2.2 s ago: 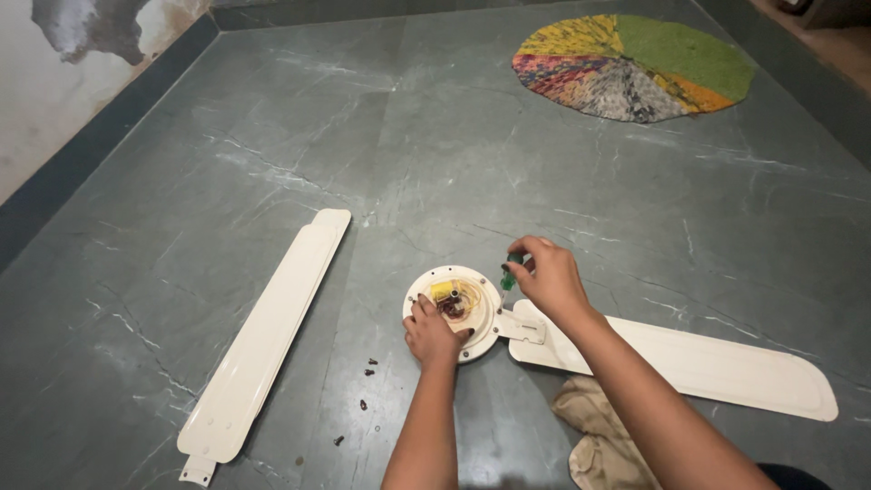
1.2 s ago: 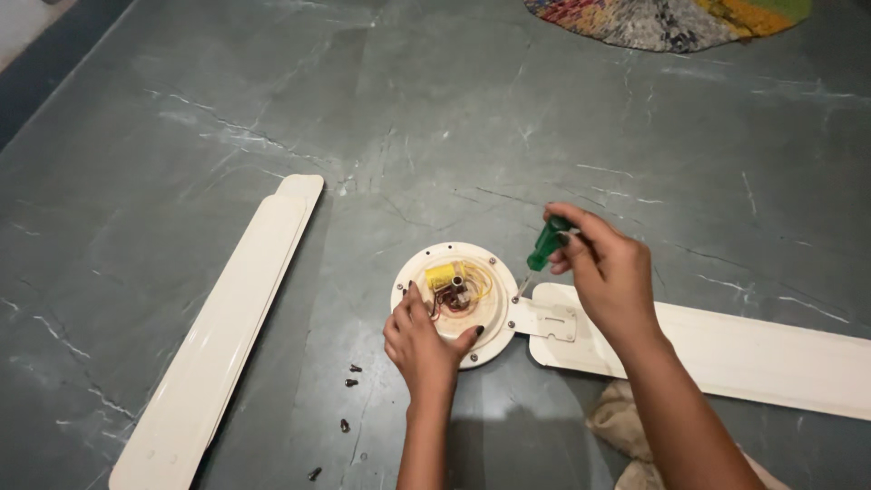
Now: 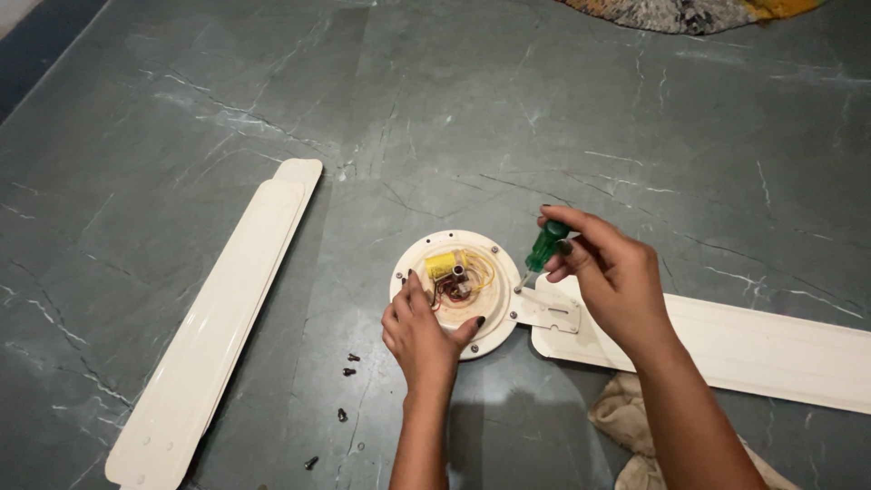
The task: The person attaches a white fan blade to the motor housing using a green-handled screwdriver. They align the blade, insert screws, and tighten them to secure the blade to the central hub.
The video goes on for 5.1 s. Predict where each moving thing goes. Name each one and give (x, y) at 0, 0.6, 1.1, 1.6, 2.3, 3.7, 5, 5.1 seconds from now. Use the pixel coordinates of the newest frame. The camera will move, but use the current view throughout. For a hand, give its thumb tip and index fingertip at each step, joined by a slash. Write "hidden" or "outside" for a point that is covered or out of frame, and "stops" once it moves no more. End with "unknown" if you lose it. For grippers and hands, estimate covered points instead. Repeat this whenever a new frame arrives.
right hand: (562, 244)/(547, 212) (566, 246)/(551, 213) (560, 253)/(544, 216) (549, 253)/(535, 218) (562, 245)/(565, 219) (564, 243)/(553, 210) (552, 254)/(562, 233) (554, 254)/(571, 236)

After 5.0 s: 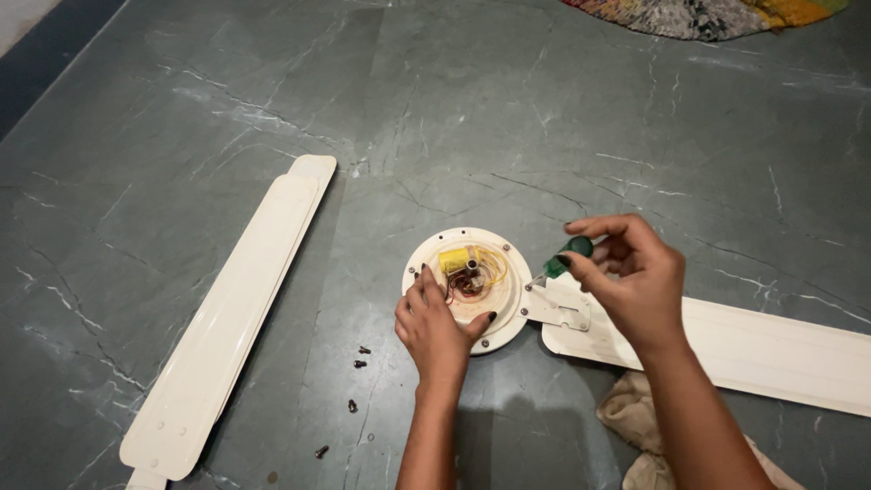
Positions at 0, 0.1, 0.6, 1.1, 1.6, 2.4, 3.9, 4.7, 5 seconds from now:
green-handled screwdriver: (558, 264) (559, 266) (563, 256) (570, 258) (552, 261) (548, 262) (569, 253) stops
right hand: (571, 252)/(582, 232) (573, 252)/(590, 235) (583, 249)/(572, 216) (573, 246)/(597, 221) (563, 253)/(560, 221) (562, 257)/(548, 230) (601, 239)/(587, 205) (581, 246)/(592, 220) (589, 252)/(594, 216)

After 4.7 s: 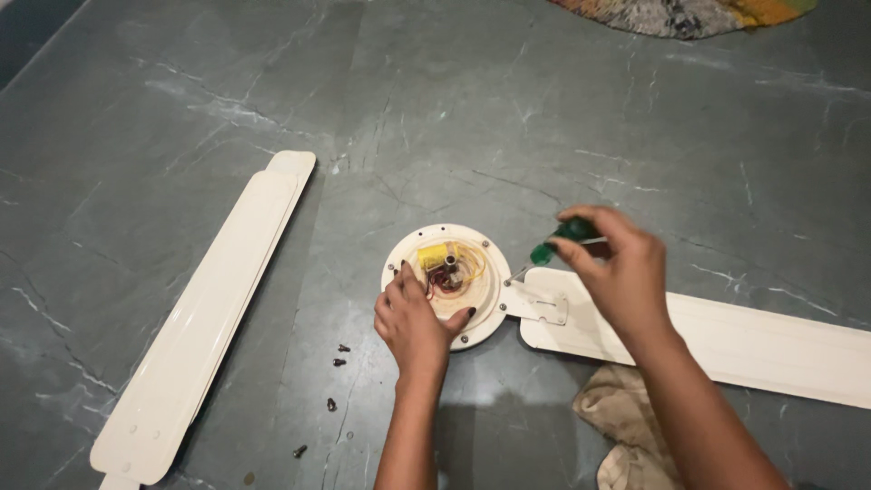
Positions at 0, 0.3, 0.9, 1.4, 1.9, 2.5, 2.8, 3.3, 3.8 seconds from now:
right hand: (554, 238)/(564, 213) (561, 245)/(566, 210) (571, 237)/(581, 211) (569, 234)/(581, 211) (569, 235)/(573, 203) (569, 212)/(555, 194) (545, 221)/(547, 201) (551, 228)/(565, 209) (572, 232)/(594, 214)

